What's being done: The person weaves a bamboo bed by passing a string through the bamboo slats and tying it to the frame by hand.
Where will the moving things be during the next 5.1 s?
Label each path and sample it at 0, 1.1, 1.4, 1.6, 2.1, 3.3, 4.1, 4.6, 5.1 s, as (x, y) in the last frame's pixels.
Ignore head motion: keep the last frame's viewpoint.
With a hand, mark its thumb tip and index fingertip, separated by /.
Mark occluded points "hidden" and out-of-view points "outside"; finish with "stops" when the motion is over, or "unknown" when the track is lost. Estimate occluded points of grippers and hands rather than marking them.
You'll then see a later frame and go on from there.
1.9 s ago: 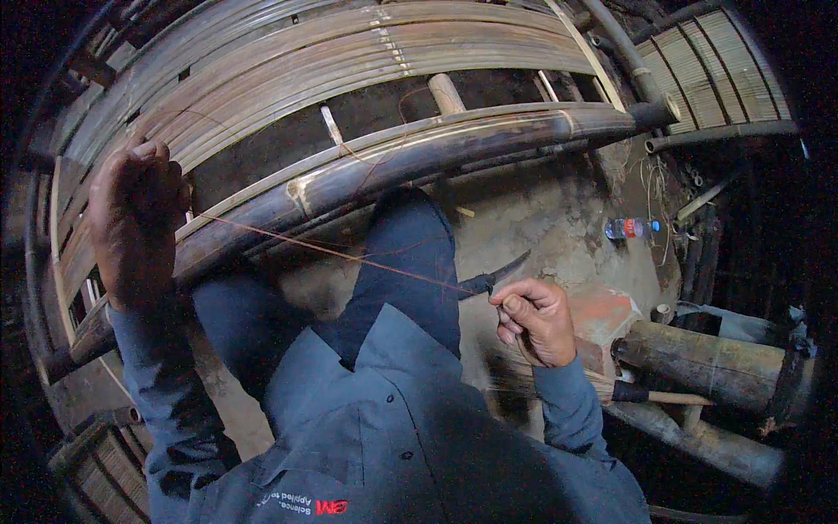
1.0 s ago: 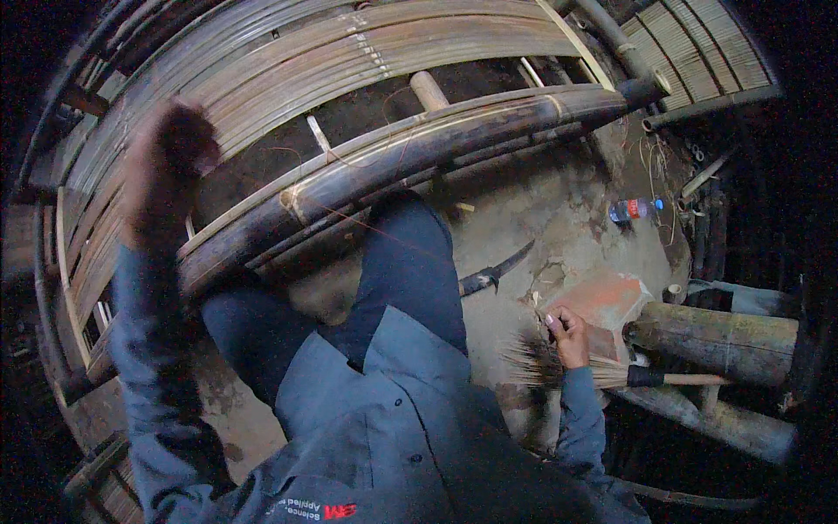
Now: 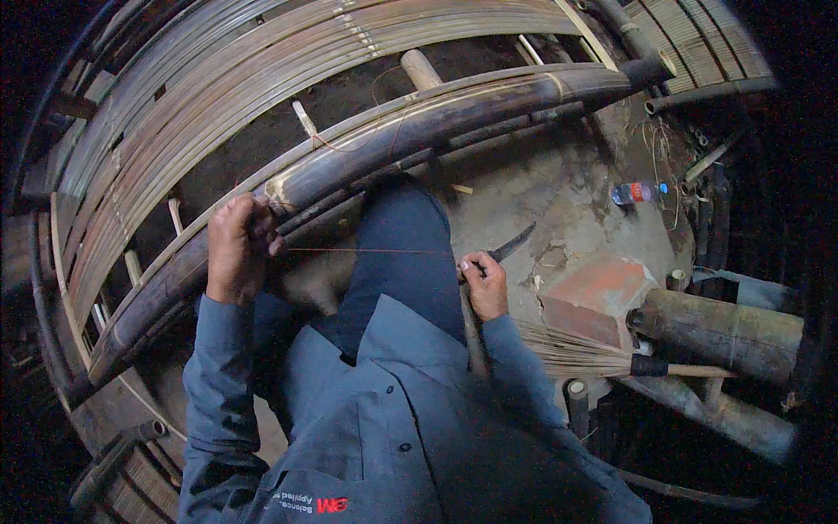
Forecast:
thin reddish-brown string: (369, 250) (322, 263) (339, 253) (389, 252) (391, 260) (463, 297) (464, 212) (487, 223) (473, 258)
left hand: (253, 193)/(258, 210) (65, 205)/(77, 219) (93, 147)/(104, 158) (290, 261)/(289, 258) (505, 306)/(503, 271) (456, 277)/(444, 315) (460, 191)/(457, 220) (415, 155)/(411, 209) (467, 226)/(445, 263)
right hand: (465, 262)/(463, 265) (495, 260)/(500, 260) (497, 266)/(500, 268) (527, 277)/(527, 280) (535, 291)/(536, 286) (473, 306)/(478, 304) (505, 236)/(506, 212) (520, 249)/(509, 249) (486, 284)/(489, 282)

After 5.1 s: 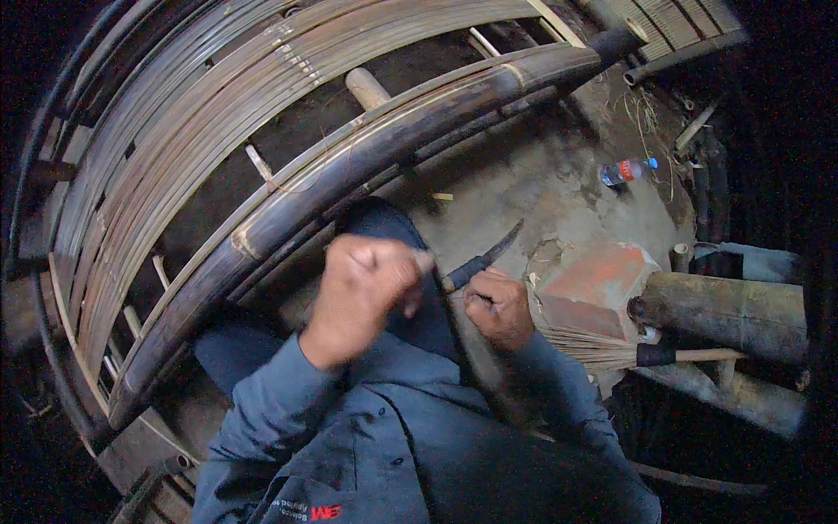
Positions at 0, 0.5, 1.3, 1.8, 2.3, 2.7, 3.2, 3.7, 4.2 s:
thin reddish-brown string: (445, 280) hidden hidden (207, 327) (243, 359) (241, 280) (192, 322) (260, 284) (169, 254)
left hand: (423, 256)/(406, 297) (378, 271)/(355, 295) (350, 376)/(341, 346) (219, 359)/(224, 351) (206, 412)/(199, 401) (160, 297)/(153, 288) (174, 272)/(176, 265) (185, 276)/(182, 257) (162, 271)/(167, 266)
right hand: (468, 300)/(471, 296) (492, 314)/(491, 312) (561, 329)/(550, 295) (457, 324)/(453, 310) (225, 283)/(243, 298) (295, 241)/(329, 253) (185, 264)/(171, 261) (222, 234)/(221, 225) (167, 245)/(177, 246)

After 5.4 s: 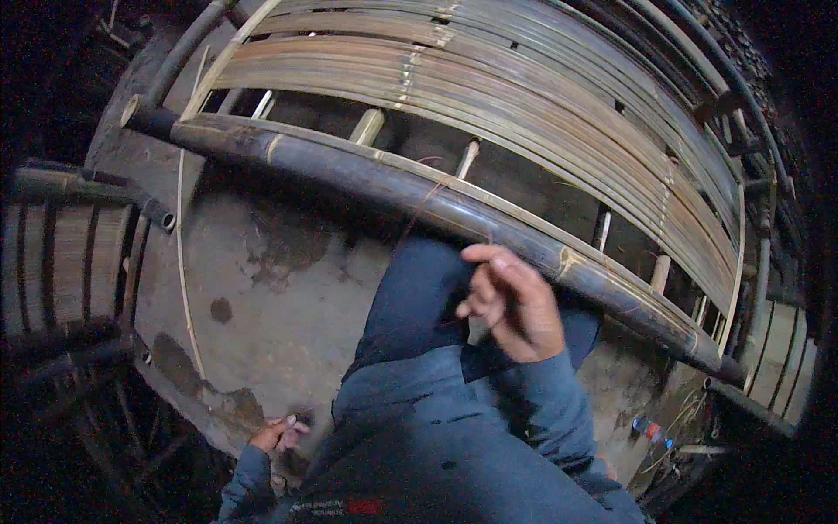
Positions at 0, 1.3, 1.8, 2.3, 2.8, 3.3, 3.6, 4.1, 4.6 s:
thin reddish-brown string: (422, 210) (446, 225) (507, 282) (554, 394) (427, 238) (578, 308) (668, 371) (291, 275) (641, 285)
left hand: (289, 421)/(301, 426) (379, 284)/(364, 262) (169, 463)/(158, 456) (500, 324)/(515, 289) (273, 466)/(272, 467) (289, 322)/(284, 316) (476, 274)/(486, 268) (124, 403)/(122, 385) (66, 333)/(74, 324)
right hand: (501, 256)/(472, 251) (619, 302)/(605, 301) (597, 286)/(584, 280) (687, 438)/(663, 356) (424, 309)/(407, 311) (607, 347)/(591, 349) (701, 461)/(708, 422) (611, 306)/(591, 298) (740, 353)/(728, 359)

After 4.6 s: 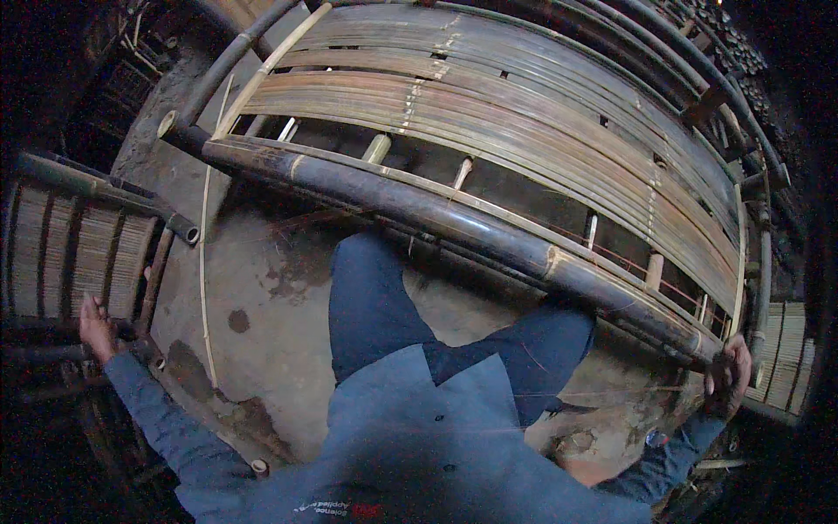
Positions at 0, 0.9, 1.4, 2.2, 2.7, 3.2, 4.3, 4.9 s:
thin reddish-brown string: (615, 259) (512, 409) (516, 359) (523, 339) (346, 178) (345, 308) (414, 258) (295, 198)
left hand: (84, 311)/(93, 306) (154, 272)/(161, 266) (272, 241)/(252, 204) (460, 290)/(450, 299) (97, 166)/(97, 154) (38, 336)/(34, 343) (176, 274)/(171, 251) (311, 283)/(321, 281)
right hand: (743, 343)/(731, 352) (709, 334)/(698, 341) (722, 460)/(721, 448) (722, 458)/(709, 446) (432, 254)/(418, 253) (517, 199)/(493, 201) (336, 351)/(340, 346) (297, 209)/(297, 219)

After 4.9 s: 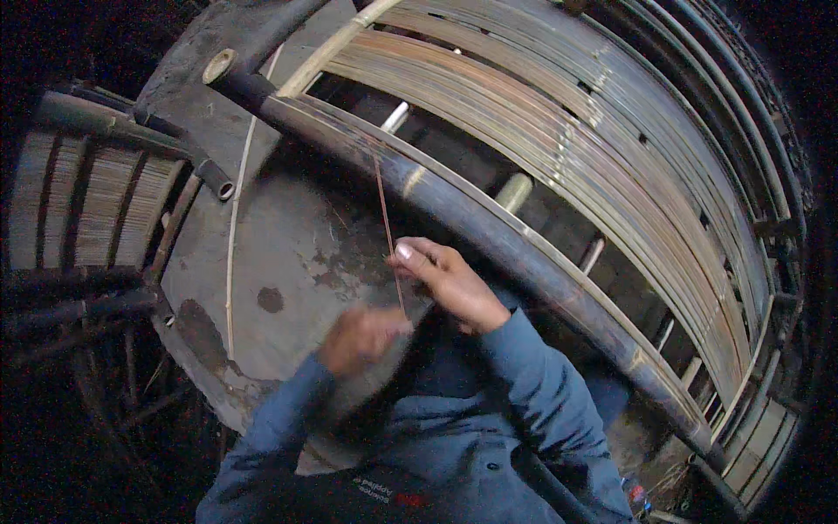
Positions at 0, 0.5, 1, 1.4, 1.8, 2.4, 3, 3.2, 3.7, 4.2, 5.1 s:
thin reddish-brown string: (386, 223) (433, 201) (535, 297) (413, 175) (407, 173) (423, 114) (407, 116) (406, 115) (361, 187) (422, 218) (303, 201)
left hand: (391, 325)/(400, 320) (310, 135)/(317, 122) (347, 121)/(347, 111) (380, 127)/(390, 117) (380, 135)/(392, 130) (360, 90)/(366, 97) (389, 105)/(391, 106) (380, 91)/(383, 81) (369, 330)/(372, 317) (333, 435)/(332, 434) (199, 307)/(213, 322)
right hand: (400, 254)/(394, 260) (520, 187)/(505, 218) (683, 217)/(658, 210) (420, 136)/(414, 121) (392, 141)/(401, 135) (442, 103)/(438, 111) (408, 119)/(391, 110) (418, 130)/(424, 129) (598, 201)/(534, 162) (439, 277)/(427, 285) (474, 233)/(454, 246)

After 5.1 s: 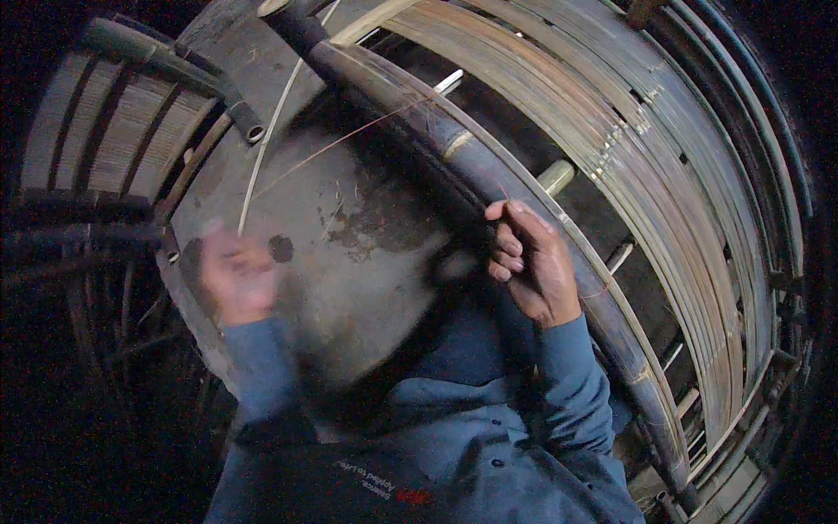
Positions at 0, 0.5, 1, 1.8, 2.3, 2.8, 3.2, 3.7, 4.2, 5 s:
thin reddish-brown string: (340, 141) (450, 152) (467, 231) (572, 420) (647, 430) (550, 431) (545, 437) (642, 397) (628, 424) (584, 360)
black-handled knife: hidden hidden hidden (559, 453) (559, 453) (540, 432) (598, 420) (614, 422) stops
left hand: (206, 232)/(217, 251) (246, 427)/(246, 431) (460, 269)/(457, 212) (417, 187)/(426, 162) (649, 358)/(660, 349) (557, 424)/(559, 415) (557, 428)/(557, 424) (524, 508)/(533, 502) (644, 354)/(638, 335) (642, 348)/(640, 331)
right hand: (518, 205)/(495, 214) (496, 210)/(480, 224) (506, 359)/(491, 358) (646, 429)/(645, 431) (621, 445)/(607, 434) (538, 425)/(526, 433) (585, 417)/(587, 429) (612, 383)/(604, 381) outside outside

